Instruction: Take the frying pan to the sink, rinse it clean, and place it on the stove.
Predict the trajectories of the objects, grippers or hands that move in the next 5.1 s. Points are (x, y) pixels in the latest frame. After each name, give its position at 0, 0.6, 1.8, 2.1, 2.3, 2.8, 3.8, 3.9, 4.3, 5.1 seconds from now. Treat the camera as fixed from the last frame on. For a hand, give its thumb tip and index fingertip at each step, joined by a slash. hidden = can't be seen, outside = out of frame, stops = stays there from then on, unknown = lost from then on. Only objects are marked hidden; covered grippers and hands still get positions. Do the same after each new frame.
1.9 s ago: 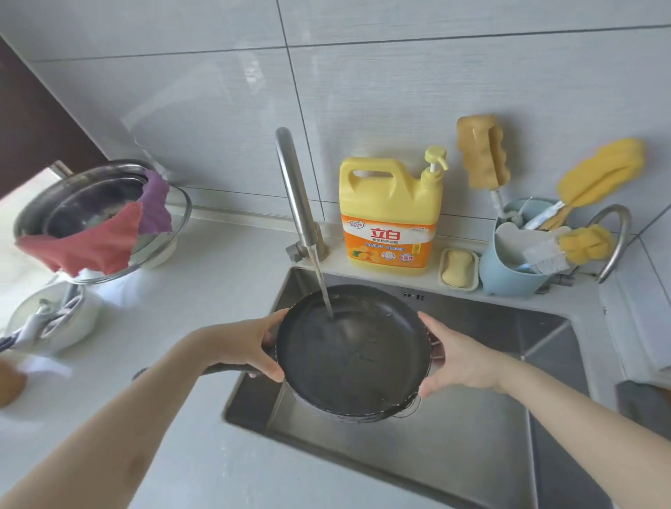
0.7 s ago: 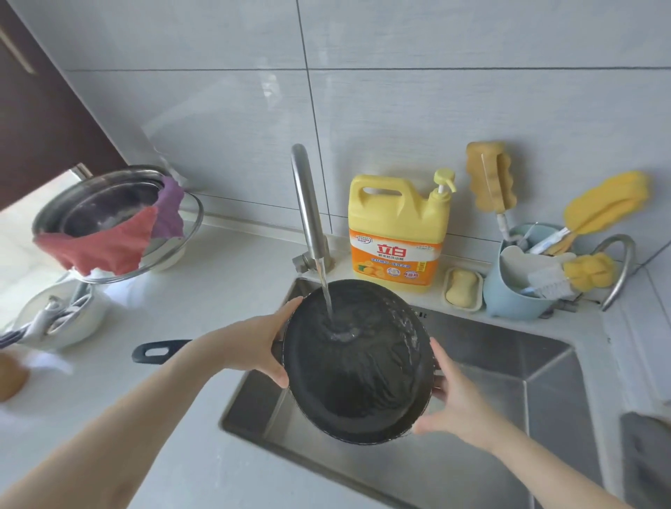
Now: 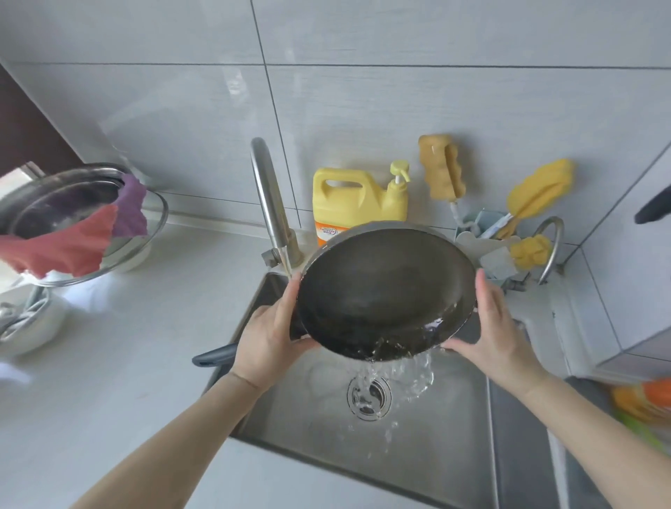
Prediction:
black frying pan: (387, 292) (392, 272) (321, 306) (328, 306) (303, 313) (269, 324) (407, 298) (403, 298) (330, 314) (324, 311)
left hand: (326, 333)/(295, 267) (320, 321)/(283, 264) (260, 340)/(214, 289) (260, 335)/(211, 288) (236, 339)/(191, 299) (221, 364)/(182, 325) (337, 341)/(307, 264) (333, 341)/(300, 267) (262, 338)/(220, 287) (258, 337)/(221, 290)
right hand: (440, 344)/(473, 265) (454, 302)/(495, 238) (371, 323)/(383, 267) (378, 319)/(391, 264) (353, 335)/(364, 270) (339, 353)/(330, 276) (457, 330)/(490, 267) (445, 338)/(486, 266) (383, 350)/(392, 273) (373, 345)/(387, 270)

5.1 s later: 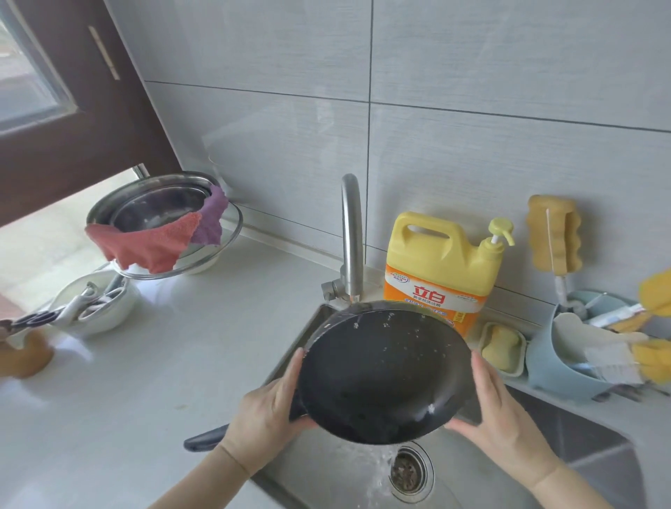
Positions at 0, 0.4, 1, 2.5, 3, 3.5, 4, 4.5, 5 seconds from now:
black frying pan: (385, 373) (430, 371) (328, 373) (371, 376) (341, 376) (427, 377) (349, 375) (363, 372) (385, 411)
left hand: (310, 387)/(280, 323) (343, 375)/(305, 302) (268, 407)/(240, 343) (296, 406)/(261, 329) (273, 407)/(241, 338) (347, 390)/(309, 314) (287, 413)/(260, 341) (314, 425)/(288, 342) (306, 428)/(339, 376)
right hand: (434, 426)/(466, 341) (487, 413)/(524, 345) (396, 428)/(405, 336) (424, 421)/(458, 339) (405, 424)/(421, 336) (484, 436)/(517, 349) (411, 433)/(426, 338) (424, 419)/(440, 329) (462, 467)/(437, 379)

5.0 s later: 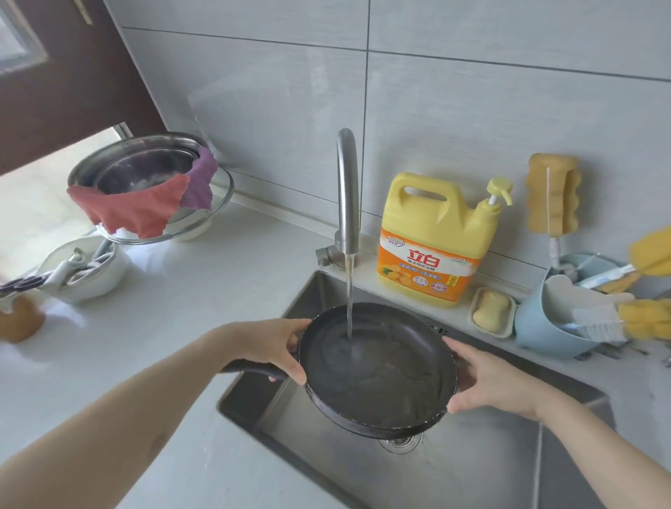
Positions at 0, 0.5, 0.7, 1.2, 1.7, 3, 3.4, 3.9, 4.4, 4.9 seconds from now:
black frying pan: (377, 368) (353, 354) (370, 345) (356, 370) (396, 353) (623, 254) (594, 278) (483, 397) (442, 439) (436, 453)
left hand: (301, 384)/(333, 336) (286, 367)/(314, 289) (307, 380)/(319, 294) (280, 380)/(316, 317) (328, 381)/(339, 295) (416, 283)/(388, 190) (437, 314)/(413, 210) (410, 412)/(422, 328) (384, 446)/(403, 378) (379, 459)/(396, 391)
right hand: (450, 418)/(429, 340) (395, 436)/(422, 341) (429, 404)/(436, 301) (413, 450)/(421, 351) (459, 422)/(459, 313) outside outside (535, 485)/(587, 388) outside/(518, 433) outside/(504, 447)

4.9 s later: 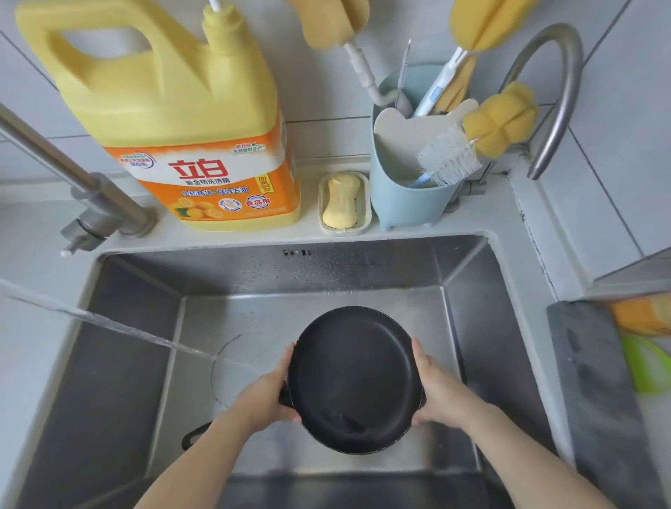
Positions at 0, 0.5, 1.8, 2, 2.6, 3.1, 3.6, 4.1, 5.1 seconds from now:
black frying pan: (354, 380) (356, 379) (356, 379) (354, 380) (332, 363) (288, 349) (128, 257) hidden hidden
left hand: (300, 423)/(292, 341) (189, 356)/(190, 355) (308, 432)/(287, 346) (314, 438)/(290, 345) (272, 432)/(252, 320) (212, 477)/(97, 304) unknown
right hand: (409, 423)/(414, 335) (406, 425)/(414, 331) (409, 426)/(414, 333) (408, 424)/(412, 332) (400, 419)/(404, 304) (413, 414)/(428, 243) unknown

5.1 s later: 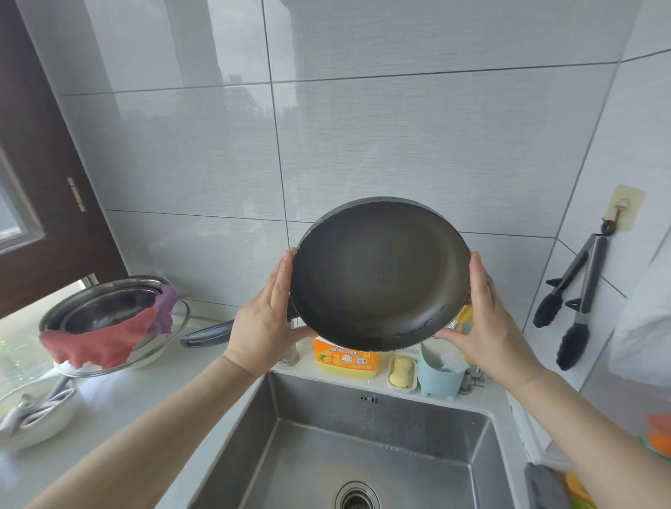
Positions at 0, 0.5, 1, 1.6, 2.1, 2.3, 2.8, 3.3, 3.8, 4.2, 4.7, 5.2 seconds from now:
black frying pan: (381, 275) (392, 364) (462, 406) hidden hidden hidden hidden hidden hidden hidden hidden hidden
left hand: (323, 334)/(292, 252) (324, 391)/(346, 321) (382, 426)/(416, 352) outside unknown
right hand: (433, 333)/(474, 251) (460, 424)/(456, 324) (558, 496)/(551, 394) unknown

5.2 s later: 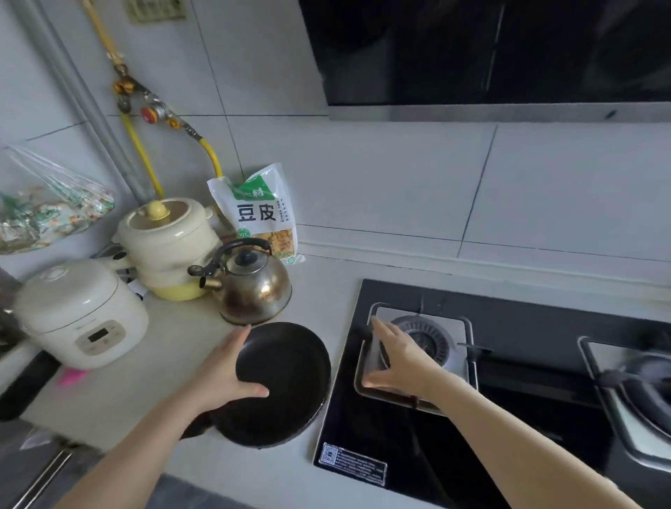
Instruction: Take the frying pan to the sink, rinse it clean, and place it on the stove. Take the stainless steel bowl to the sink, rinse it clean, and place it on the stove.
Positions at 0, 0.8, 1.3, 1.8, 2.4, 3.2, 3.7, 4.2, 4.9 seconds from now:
left hand: (269, 390)/(247, 323) outside unknown

